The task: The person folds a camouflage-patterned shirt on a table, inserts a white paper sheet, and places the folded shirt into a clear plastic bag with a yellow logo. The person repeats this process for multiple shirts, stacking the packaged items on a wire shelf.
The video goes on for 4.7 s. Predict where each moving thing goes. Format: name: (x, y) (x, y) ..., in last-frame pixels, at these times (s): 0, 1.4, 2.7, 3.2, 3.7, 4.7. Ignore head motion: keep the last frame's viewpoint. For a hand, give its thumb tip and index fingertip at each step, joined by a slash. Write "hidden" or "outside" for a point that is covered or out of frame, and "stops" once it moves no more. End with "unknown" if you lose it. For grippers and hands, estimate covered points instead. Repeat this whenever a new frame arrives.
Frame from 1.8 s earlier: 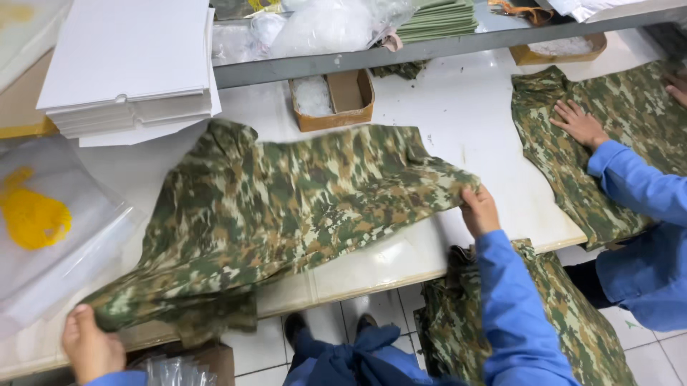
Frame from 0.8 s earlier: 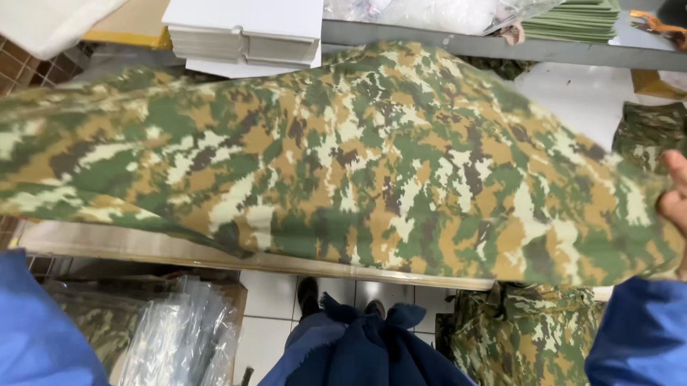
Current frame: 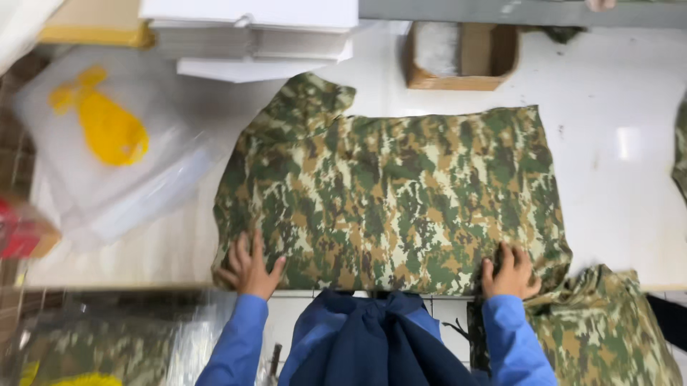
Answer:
camouflage T-shirt: (386, 204) (375, 214) (327, 226) (301, 232) stops
white paper sheet: (249, 11) (249, 11) outside outside outside outside
left hand: (279, 263)/(256, 237) (295, 260)/(267, 240) (231, 210)/(212, 191) (119, 78)/(130, 76) (111, 69)/(125, 66) (126, 78)/(132, 73)
right hand: (486, 260)/(501, 243) (533, 251)/(547, 240) (260, 77)/(255, 22) (180, 94)/(165, 35) (135, 84)/(177, 29) outside

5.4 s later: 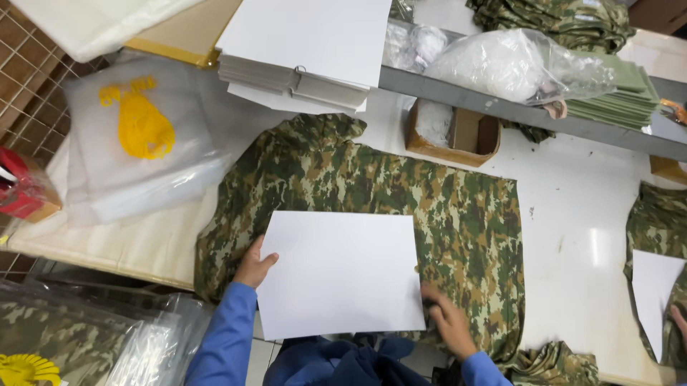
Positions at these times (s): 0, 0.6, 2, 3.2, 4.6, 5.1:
camouflage T-shirt: (386, 198) (386, 198) (386, 229) (390, 247) (365, 238) (359, 251)
white paper sheet: (341, 273) (312, 230) (280, 264) (304, 283) (254, 239) (239, 217)
left hand: (283, 257)/(270, 235) (239, 199)/(238, 186) (269, 222)/(255, 192) (251, 203)/(257, 210) (270, 245)/(268, 223) (262, 339)/(256, 334)
right hand: (430, 309)/(424, 296) (369, 234)/(378, 227) (317, 261)/(313, 262) (499, 214)/(493, 199) (323, 281)/(305, 286) (325, 275)/(300, 282)

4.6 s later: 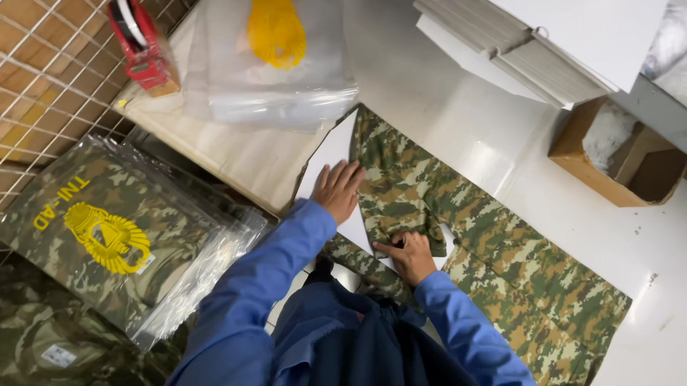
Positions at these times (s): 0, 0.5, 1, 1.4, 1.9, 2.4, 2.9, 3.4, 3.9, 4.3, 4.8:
camouflage T-shirt: (467, 236) (455, 239) (468, 242) (453, 255) (452, 250) (457, 241) (472, 245) (472, 233) (472, 239) (461, 242) (462, 238)
white paper sheet: (341, 188) (345, 132) stops
left hand: (353, 198)/(359, 175) (313, 280)/(306, 271) (405, 171)/(399, 164) (417, 245)/(439, 222) (415, 252)/(419, 244) (420, 205)/(421, 196) (364, 163)/(356, 160) (359, 179)/(349, 160) (350, 177)/(340, 171) (338, 179)/(327, 177) (341, 182)/(331, 173)
right hand: (394, 254)/(373, 251) (398, 249)/(372, 247) (445, 255)/(432, 239) outside outside (573, 341)/(598, 334) (365, 177)/(369, 166) (364, 161)/(376, 164) (398, 191)/(406, 169) (601, 157)/(611, 145) (616, 128)/(619, 132)

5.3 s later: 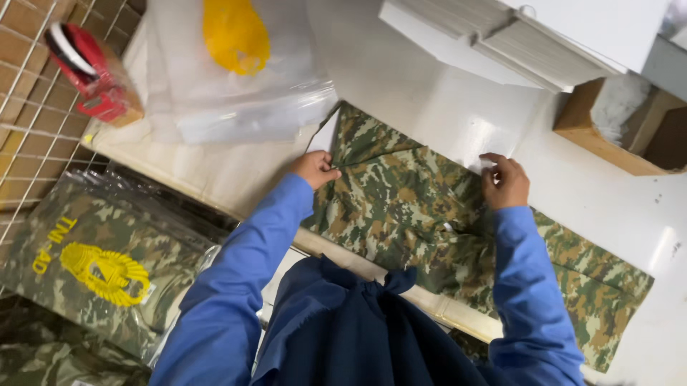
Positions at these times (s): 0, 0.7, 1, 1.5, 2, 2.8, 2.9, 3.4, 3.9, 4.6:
camouflage T-shirt: (456, 231) (451, 214) (451, 200) (429, 223) (442, 226) (470, 237) (439, 220) (419, 193) (430, 189) (440, 195)
white paper sheet: (324, 136) (324, 136) (324, 136) (338, 128) (328, 132) (440, 152) (439, 130) hidden hidden (443, 117)
small clear plastic clip: (486, 164) (341, 162) (330, 161) (336, 165) (340, 168) hidden hidden hidden hidden hidden
left hand: (346, 179)/(336, 166) (353, 181)/(344, 166) (348, 179)/(341, 171) (353, 178)/(344, 162) (337, 176)/(327, 156) (493, 205)/(470, 211) (443, 210)/(423, 201) (369, 197)/(371, 191) (397, 107)/(387, 102) (402, 128)/(394, 130)
right hand: (484, 172)/(479, 162) (345, 166)/(338, 156) (332, 168)/(334, 168) (344, 169)/(337, 171) (449, 184)/(455, 166) (473, 199)/(488, 180) (448, 142)/(447, 139) (477, 132)/(483, 135) (501, 132)/(505, 131) (507, 153)/(505, 152)

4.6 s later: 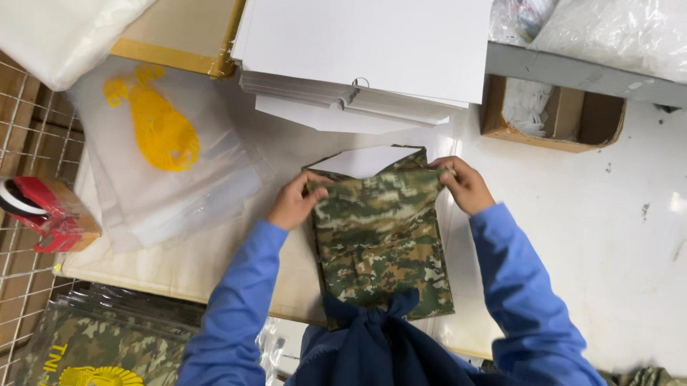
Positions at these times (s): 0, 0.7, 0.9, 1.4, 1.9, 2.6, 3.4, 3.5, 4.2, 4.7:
camouflage T-shirt: (381, 236) (380, 232) (376, 245) (432, 245) (437, 243) (452, 249) stops
clear plastic bag with yellow logo: (166, 142) (166, 142) (166, 142) (166, 142) (166, 142) (169, 142) (207, 174) (218, 172) (241, 176) (253, 168)
left hand: (329, 184)/(324, 186) (323, 176)/(308, 164) (332, 182)/(322, 172) (452, 376)/outside (384, 255)/(367, 233) (211, 178)/(208, 181) (302, 224)/(285, 214) (289, 218)/(285, 220) (296, 219)/(298, 222) (293, 204)/(285, 192)
right hand: (435, 175)/(435, 173) (413, 162)/(428, 148) (413, 176)/(429, 162) (550, 253)/(556, 257) (514, 235)/(504, 222) (400, 261)/(396, 233) (301, 209)/(301, 211) (305, 210)/(307, 213) (293, 222)/(301, 226) (326, 229)/(323, 214)

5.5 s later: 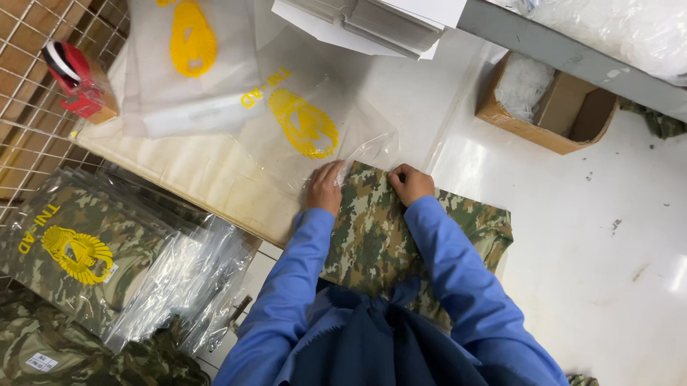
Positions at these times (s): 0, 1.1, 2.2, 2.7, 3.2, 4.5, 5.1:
camouflage T-shirt: (403, 236) (423, 205) (362, 210) (362, 210) (362, 227) (345, 163) (211, 211)
clear plastic bag with yellow logo: (303, 123) (314, 117) (346, 104) (360, 196) (361, 217) (341, 177) (180, 250)
left hand: (338, 184)/(348, 162) (322, 195)/(315, 203) (317, 194)/(309, 199) (317, 290)/(312, 293) (317, 322)/(313, 324) (356, 267)/(342, 229) (231, 296)/(205, 281)
right hand: (387, 181)/(391, 182) (341, 211)/(332, 196) (426, 196)/(434, 198) (430, 296)/(441, 305) (439, 324)/(447, 331) (411, 256)/(423, 229) (311, 219)/(302, 189)

